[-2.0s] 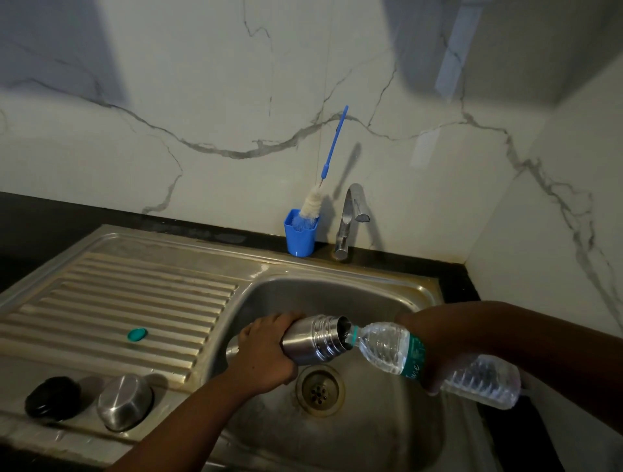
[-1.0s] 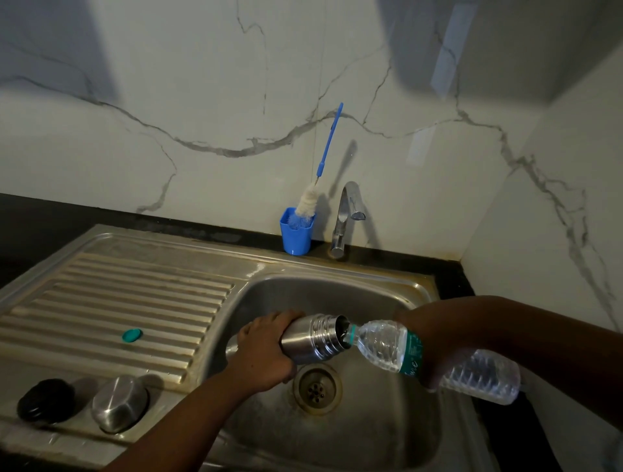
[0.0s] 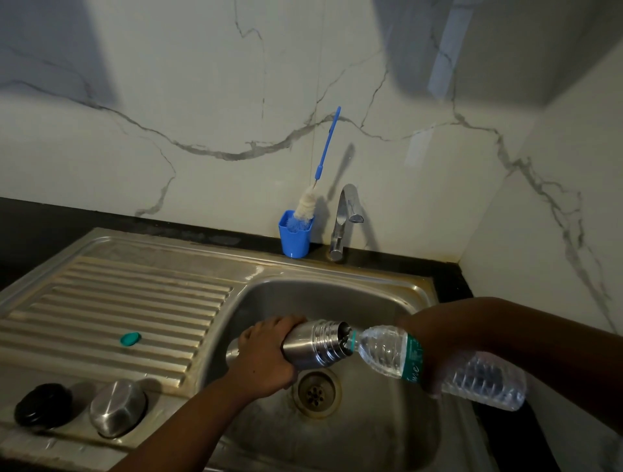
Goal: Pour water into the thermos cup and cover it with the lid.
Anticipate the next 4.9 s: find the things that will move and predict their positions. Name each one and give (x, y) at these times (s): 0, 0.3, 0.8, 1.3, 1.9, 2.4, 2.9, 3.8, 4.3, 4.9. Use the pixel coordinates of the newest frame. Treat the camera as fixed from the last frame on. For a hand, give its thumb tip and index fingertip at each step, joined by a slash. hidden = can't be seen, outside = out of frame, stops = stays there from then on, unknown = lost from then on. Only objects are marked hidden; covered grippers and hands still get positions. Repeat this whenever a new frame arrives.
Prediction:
stainless steel thermos body: (290, 346) (289, 348) (290, 351) (290, 351) (291, 357) (292, 360) (290, 343) (184, 361) outside outside
clear plastic bottle with green label: (436, 365) (438, 364) (439, 364) (438, 356) (419, 348) (405, 317) (428, 309) (287, 373) (29, 350) (3, 329)
left hand: (295, 379)/(304, 316) (295, 379)/(303, 315) (295, 383)/(304, 317) (296, 382)/(304, 319) (296, 388)/(306, 327) (305, 388)/(311, 327) (301, 385)/(299, 309) (228, 385)/(171, 313) outside outside
right hand: (428, 390)/(403, 360) (432, 391)/(405, 359) (434, 393)/(406, 355) (431, 387)/(392, 315) (414, 386)/(390, 326) (388, 327)/(371, 297) (404, 352)/(378, 279) (274, 394)/(282, 337) outside/(38, 307) outside/(15, 299)

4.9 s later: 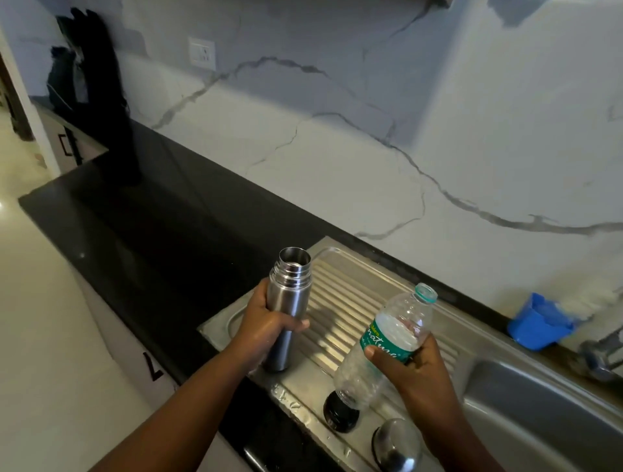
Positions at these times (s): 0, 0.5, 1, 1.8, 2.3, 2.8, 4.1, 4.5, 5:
clear plastic bottle with green label: (383, 348) (374, 343) (369, 327) (353, 336) (402, 354) (470, 372) (571, 397) (517, 302) (502, 292)
small green bottle cap: (382, 370) (382, 370) (382, 370) (428, 333) (472, 297) (608, 345) outside (572, 263) (533, 259)
left hand: (306, 328)/(292, 282) (317, 331)/(271, 273) (405, 362)/(378, 298) (382, 365)/(365, 311) (423, 402)/(423, 322) (504, 445)/(537, 351) outside (533, 349)/(505, 275) (491, 340)/(464, 283)
right hand: (370, 358)/(389, 323) (362, 355)/(379, 315) (449, 311)/(392, 314) (400, 328)/(404, 326) (478, 302)/(479, 302) (620, 358)/(590, 343) outside (541, 281)/(572, 267) (509, 274)/(530, 259)

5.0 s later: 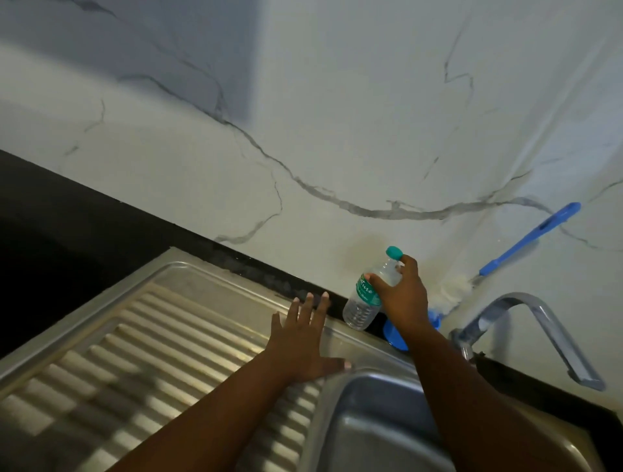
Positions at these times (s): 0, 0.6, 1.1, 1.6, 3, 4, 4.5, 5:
left hand: (352, 364)/(325, 293) (348, 365)/(319, 292) outside/(271, 369) outside outside unknown
right hand: (369, 275)/(391, 253) (365, 283)/(412, 259) (283, 419)/(279, 419) outside outside outside outside outside

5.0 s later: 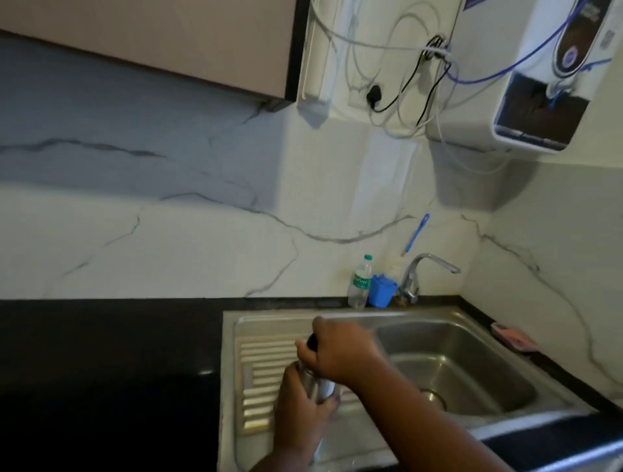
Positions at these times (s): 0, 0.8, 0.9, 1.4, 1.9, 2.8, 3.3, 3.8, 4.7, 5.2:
stainless steel thermos body: (318, 394) (314, 402) (312, 401) (313, 405) (314, 404) (316, 404) (316, 404) (315, 402) (316, 377) (330, 300)
steel thermos cup lid: (405, 420) (405, 420) (403, 416) (365, 341) (319, 340) (322, 358) (321, 357) (317, 356) (317, 333) (311, 267)
left hand: (339, 391)/(310, 361) (341, 394)/(306, 366) (340, 394)/(304, 364) (337, 395)/(309, 367) (343, 398)/(310, 368) (340, 401)/(308, 368) (341, 402)/(307, 366) (339, 398)/(309, 368) (341, 374)/(319, 349) (346, 285)/(321, 276)
right hand: (296, 338)/(315, 331) (387, 397)/(398, 389) (403, 426)/(407, 393) (375, 354)/(372, 339) (332, 356)/(305, 320) (292, 338)/(325, 340) (289, 357)/(323, 349) (296, 358)/(321, 339) (312, 306)/(311, 304) (371, 316)/(367, 303)

